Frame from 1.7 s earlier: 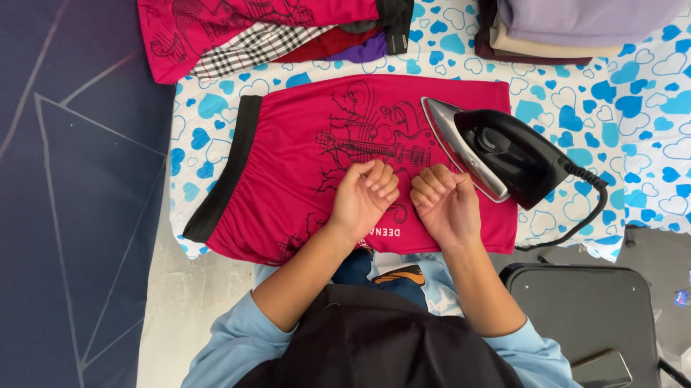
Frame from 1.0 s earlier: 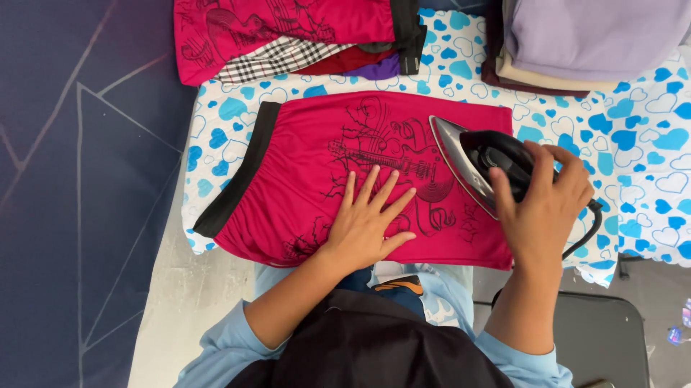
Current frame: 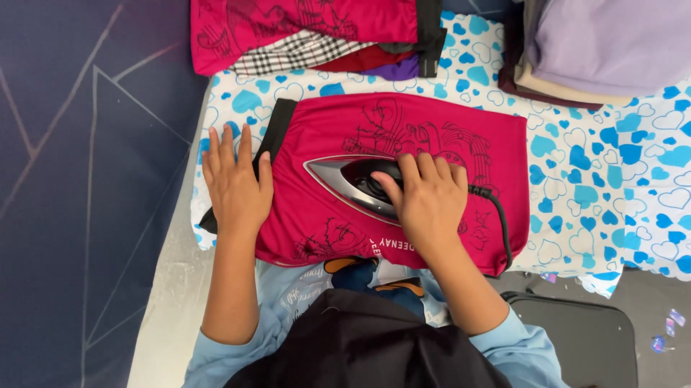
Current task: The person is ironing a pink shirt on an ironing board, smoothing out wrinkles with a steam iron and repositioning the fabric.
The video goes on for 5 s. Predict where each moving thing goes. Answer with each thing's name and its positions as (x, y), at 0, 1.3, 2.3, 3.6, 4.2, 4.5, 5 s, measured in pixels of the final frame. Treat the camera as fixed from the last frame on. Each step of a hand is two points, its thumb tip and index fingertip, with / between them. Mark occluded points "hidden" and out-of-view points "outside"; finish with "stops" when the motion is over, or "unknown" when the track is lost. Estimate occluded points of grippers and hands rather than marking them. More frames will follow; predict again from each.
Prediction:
black and silver steam iron: (380, 190) (356, 154) (442, 133) (466, 240) (451, 238) (451, 238) (452, 177)
left hand: (267, 154)/(246, 130) (270, 155)/(254, 138) (274, 161)/(259, 148) stops
right hand: (376, 177)/(403, 169) (347, 138)/(373, 123) (442, 109)/(473, 109) (469, 236)/(502, 230) (456, 226)/(489, 233) (454, 227)/(489, 234) (445, 159)/(483, 162)

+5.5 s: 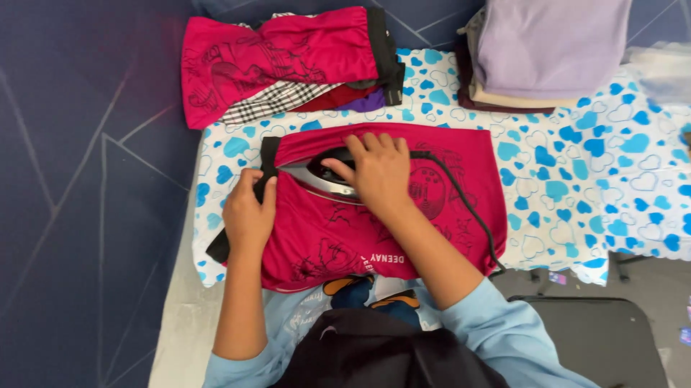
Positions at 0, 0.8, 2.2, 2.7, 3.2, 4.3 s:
black and silver steam iron: (340, 175) (474, 207) (427, 220) (428, 191) (350, 166) (575, 184)
left hand: (275, 182)/(264, 180) (274, 182)/(267, 182) (273, 179)/(265, 179) (274, 178)/(262, 174) (275, 181)/(268, 179) (288, 188)/(267, 179)
right hand: (325, 164)/(351, 148) (470, 185)/(503, 189) (419, 212)/(453, 207) (429, 175)/(460, 172) (342, 154)/(367, 140) (509, 170)/(546, 151)

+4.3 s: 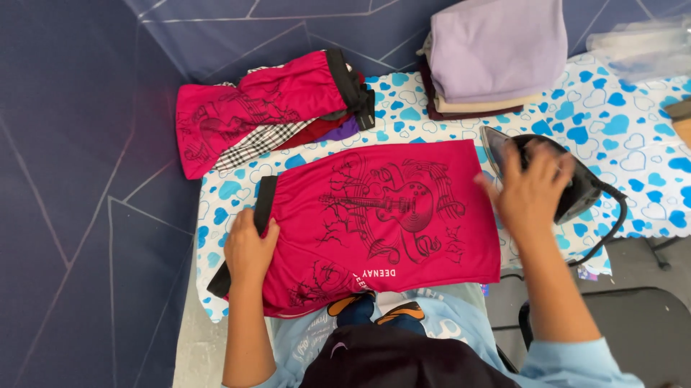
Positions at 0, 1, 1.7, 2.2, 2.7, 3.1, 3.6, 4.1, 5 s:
pink guitar-print shorts with black waistband: (362, 221) (335, 102) (356, 173) (351, 179) (353, 161) (353, 161) (353, 161) (352, 173) (358, 176)
right hand: (479, 171)/(511, 148) (488, 44)/outside (457, 139)/(459, 110) (435, 223)/(444, 213) (406, 158)/(420, 130) (393, 208)/(390, 176) (476, 242)/(494, 243) (494, 255)/(505, 256) (388, 131)/(390, 128)

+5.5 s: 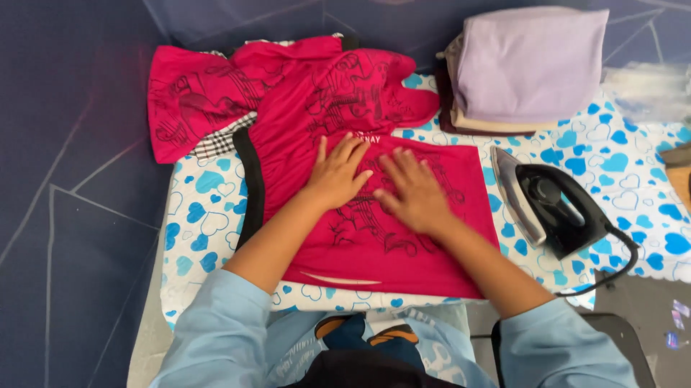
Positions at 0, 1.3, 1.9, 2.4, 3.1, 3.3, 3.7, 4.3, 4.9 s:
black and silver steam iron: (548, 205) (548, 205) (543, 200) (529, 242) (382, 252) (327, 241) (388, 233) (479, 215) (391, 204)
left hand: (369, 173)/(368, 146) (392, 197)/(388, 164) (307, 259)/(304, 236) (249, 238)/(243, 233) (241, 236)/(232, 226) (242, 237)/(235, 227) (242, 240)/(241, 231) (242, 221)/(231, 208) (234, 186)/(225, 173)
right hand: (380, 191)/(388, 157) (454, 241)/(465, 208) (540, 190)/(568, 173) (577, 208)/(574, 235) (381, 222)/(402, 229) (316, 217)/(341, 218) (387, 205)/(409, 211) (500, 177)/(511, 199) (396, 173)/(410, 175)

